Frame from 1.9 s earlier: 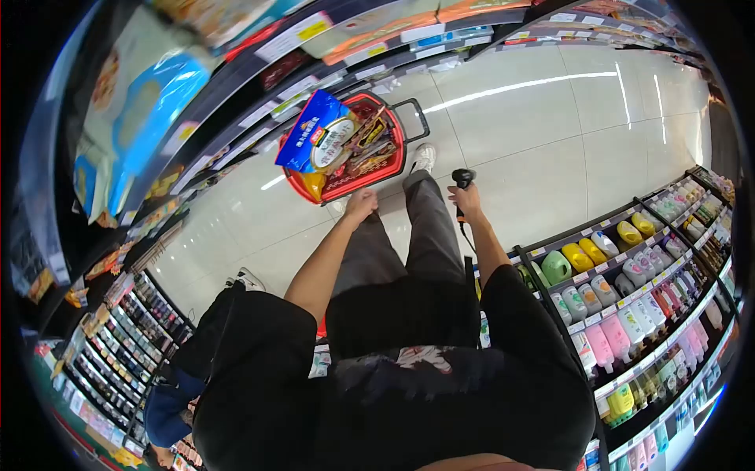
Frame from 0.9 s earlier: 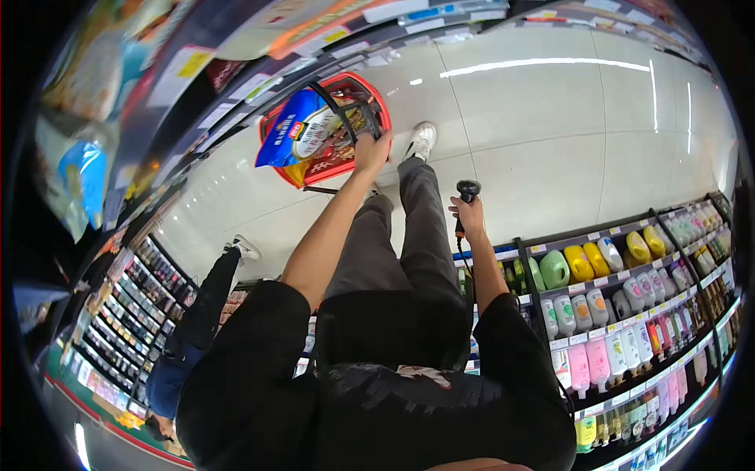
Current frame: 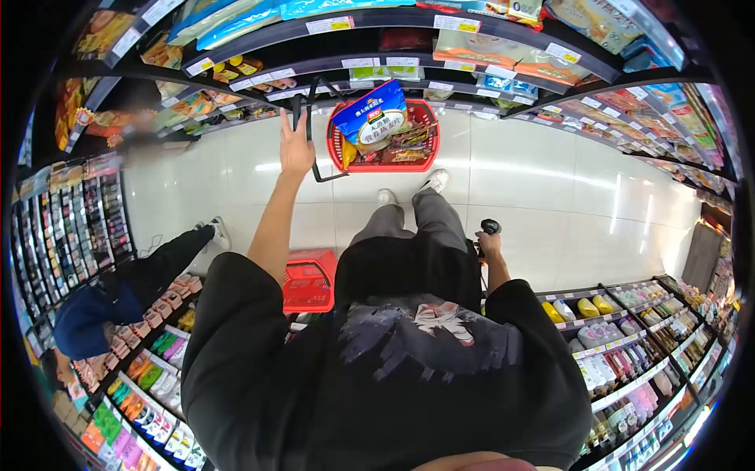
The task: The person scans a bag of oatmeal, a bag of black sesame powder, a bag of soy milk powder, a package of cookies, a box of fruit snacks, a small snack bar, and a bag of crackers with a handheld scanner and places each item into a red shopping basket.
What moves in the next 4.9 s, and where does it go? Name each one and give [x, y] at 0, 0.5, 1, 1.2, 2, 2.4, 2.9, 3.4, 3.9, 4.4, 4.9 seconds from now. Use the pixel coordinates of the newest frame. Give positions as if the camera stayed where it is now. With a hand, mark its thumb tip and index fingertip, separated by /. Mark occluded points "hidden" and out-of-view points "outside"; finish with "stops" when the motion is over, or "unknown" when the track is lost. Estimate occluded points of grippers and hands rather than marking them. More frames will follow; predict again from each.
red shopping basket: [382, 137] [383, 139] [388, 151] [386, 161] [456, 184] [505, 170] [559, 180] [613, 189] [636, 179] [655, 187] [668, 197]
black handheld barcode scanner: [490, 227] [491, 251] [501, 287] [513, 296] [581, 268] [629, 255] [634, 285] [675, 247] [678, 256] [674, 269] [698, 239]
left hand: [303, 143]/[304, 112] [298, 123]/[303, 116] [307, 184]/[302, 173] [331, 217]/[319, 206] [481, 204]/[478, 211] [551, 179]/[547, 184] [617, 174]/[616, 177] [653, 194]/[653, 197] [668, 188]/[668, 191] [680, 188]/[681, 192] [690, 204]/[689, 208]
right hand: [477, 232]/[479, 236] [476, 255]/[479, 258] [487, 285]/[485, 288] [507, 292]/[505, 294] [577, 263]/[575, 265] [624, 249]/[623, 251] [633, 280]/[631, 283] [673, 244]/[671, 244] [676, 252]/[675, 254] [675, 265]/[672, 267] [697, 238]/[696, 239]

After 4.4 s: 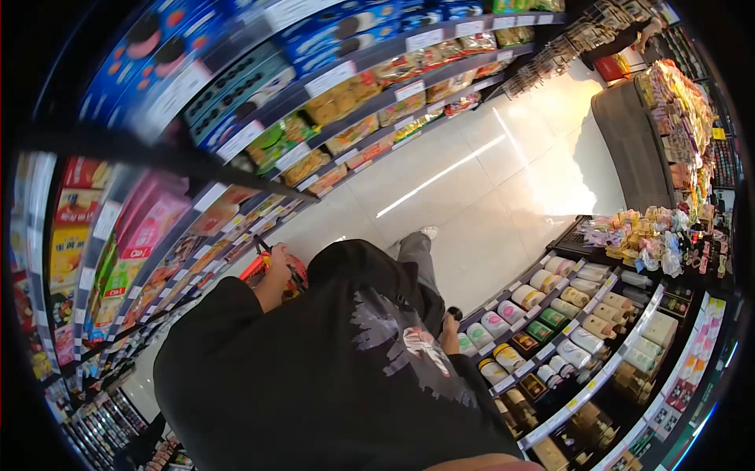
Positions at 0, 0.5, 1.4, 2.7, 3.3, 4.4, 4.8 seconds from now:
red shopping basket: [271, 274] [313, 253] [407, 183] [444, 165] [434, 166] stops
black handheld barcode scanner: [454, 314] [528, 187] [554, 117] [537, 140] [511, 151] [461, 140] [478, 140]
blue and white oatmeal bag: [139, 384] [139, 384] [139, 384] [139, 384] [139, 384] [445, 166] [452, 167]
left hand: [286, 244]/[283, 253] [371, 208]/[372, 218] [460, 122]/[465, 127] [433, 176]/[422, 182] [431, 221]/[432, 223] [462, 185]/[461, 188] [456, 205]/[455, 208]
right hand: [446, 311]/[446, 314] [517, 190]/[519, 193] [550, 124]/[551, 127] [532, 149]/[534, 151] [509, 163]/[510, 164] [464, 151]/[464, 143] [480, 152]/[480, 146]

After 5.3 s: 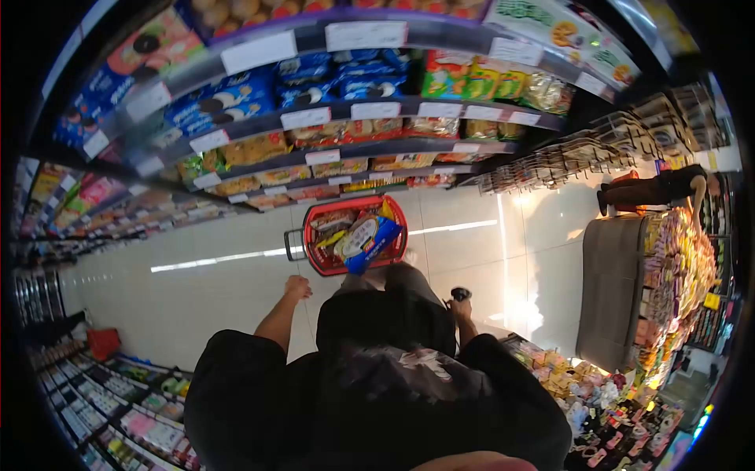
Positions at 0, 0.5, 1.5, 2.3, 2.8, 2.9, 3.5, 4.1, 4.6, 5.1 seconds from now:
black handheld barcode scanner: [460, 294] [491, 263] [556, 187] [603, 145] [609, 137] [621, 143] [607, 225] [584, 232] [481, 255] [391, 236]
white fruit cookie pack with purple ends: [537, 24] [537, 24] [575, 27] [566, 174] [564, 178] [566, 173] [559, 178] [508, 193] [358, 233] [368, 250]
left hand: [306, 279]/[308, 281] [406, 255]/[405, 257] [610, 54]/[607, 23] [562, 202]/[585, 204] [566, 201]/[553, 187] [575, 201]/[560, 178] [572, 204]/[555, 184] [519, 218]/[499, 196] [362, 256]/[361, 234] [380, 256]/[375, 250]
right hand: [447, 300]/[455, 303] [483, 268]/[486, 269] [543, 202]/[547, 195] [597, 146]/[578, 133] [609, 146]/[595, 137] [616, 161]/[608, 149] [619, 237]/[609, 218] [599, 246]/[590, 231] [495, 278]/[477, 246] [377, 238]/[385, 251]

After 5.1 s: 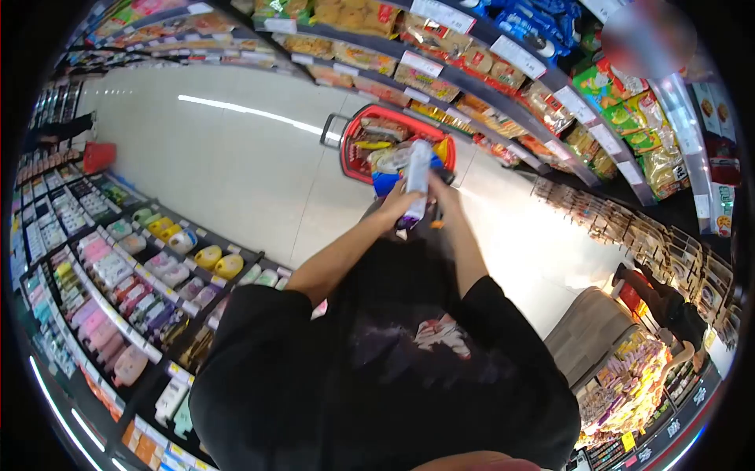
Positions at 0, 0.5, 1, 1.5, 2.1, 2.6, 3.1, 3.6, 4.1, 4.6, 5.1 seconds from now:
black handheld barcode scanner: [444, 180] [403, 171] [420, 162] [439, 179] [493, 276] [532, 252] [706, 252] [722, 231] [699, 279] [647, 277] [671, 305]
blue and white oatmeal bag: [394, 171] [394, 171] [423, 156] [416, 170] stops
white fruit cookie pack with purple ends: [416, 180] [385, 162] [390, 162] [400, 153] stops
white fruit cookie pack with red ends: [714, 118] [714, 118] [714, 118] [714, 118] [714, 118] [714, 118] [714, 118] hidden [702, 212] [670, 246] [652, 268]
left hand: [422, 192]/[418, 182] [382, 170]/[377, 168] [394, 165]/[394, 164] [416, 175]/[413, 175] [441, 230]/[435, 229] [559, 213]/[558, 204] unknown
right hand: [429, 173]/[428, 189] [386, 170]/[389, 176] [406, 158]/[412, 170] [428, 179]/[434, 187] [485, 276]/[487, 279] [522, 255]/[522, 254] [697, 230]/[705, 236] [710, 218]/[727, 227] [703, 279]/[708, 253] [681, 291]/[687, 256] [645, 309]/[666, 279]

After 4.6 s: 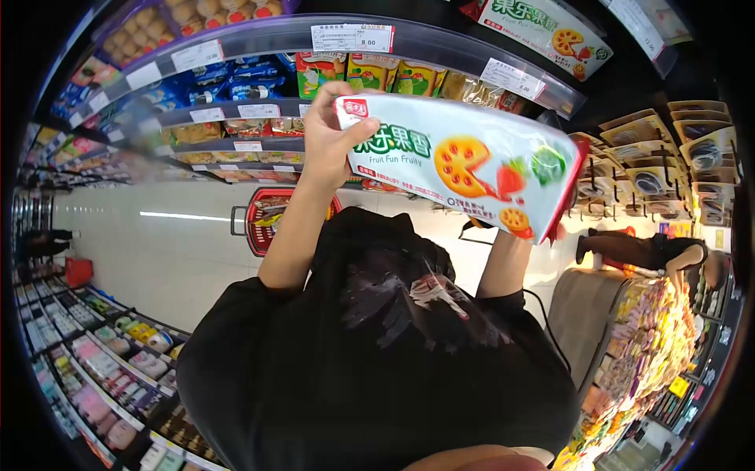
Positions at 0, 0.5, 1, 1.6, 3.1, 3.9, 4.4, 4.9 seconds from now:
black handheld barcode scanner: [490, 223] [547, 235] [457, 256] [264, 330] [286, 263] [264, 245] [275, 242] [280, 245]
white fruit cookie pack with red ends: [458, 161] [486, 204] [348, 283] [234, 307] [258, 288] [256, 253] [258, 238] [255, 226]
left hand: [380, 127]/[351, 97] [433, 243]/[438, 220] [323, 305]/[355, 267] [213, 321]/[242, 300] [253, 307]/[255, 280] [258, 256]/[265, 258] [251, 243]/[255, 244] [259, 225]/[256, 221]
right hand: [571, 206]/[546, 157] [485, 264]/[510, 207] [422, 282]/[429, 259] [296, 365]/[271, 340] [274, 276]/[279, 275] [252, 254]/[258, 257] [262, 243]/[267, 247] [270, 252]/[275, 254]

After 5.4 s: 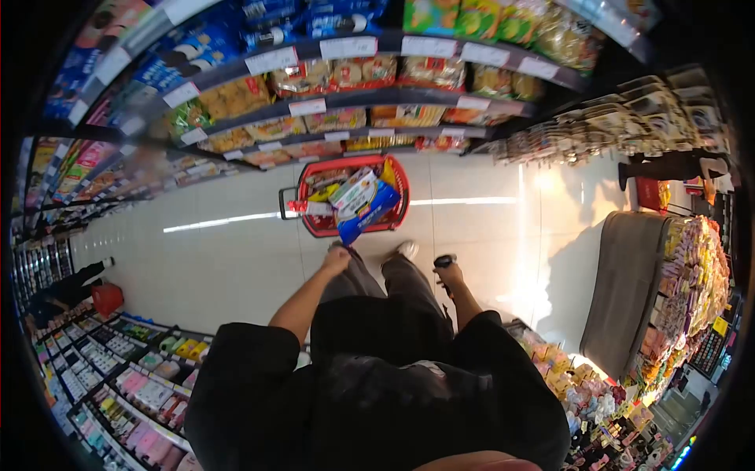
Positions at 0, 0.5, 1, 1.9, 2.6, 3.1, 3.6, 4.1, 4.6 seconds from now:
black handheld barcode scanner: [444, 261] [461, 263] [472, 152] [439, 57] [452, 93] [504, 112] [469, 134] [395, 195] [353, 220]
small blue sandwich cookie pack: [342, 22] [342, 22] [342, 22] [349, 21] [355, 23] [384, 141] [373, 224] [265, 142] [264, 141]
left hand: [349, 256]/[348, 258] [357, 240]/[357, 241] [364, 139]/[369, 141] [357, 32]/[364, 4] [371, 36]/outside [359, 181]/[346, 94] [307, 234]/[390, 238] [270, 161]/[242, 113] [249, 148]/[276, 130]
right hand: [433, 270]/[438, 270] [450, 271]/[459, 258] [455, 161]/[460, 162] [432, 89]/[437, 67] [432, 121]/[440, 114] [450, 159]/[470, 88] [429, 238]/[423, 113] [374, 260]/[368, 213] [338, 295]/[325, 257]

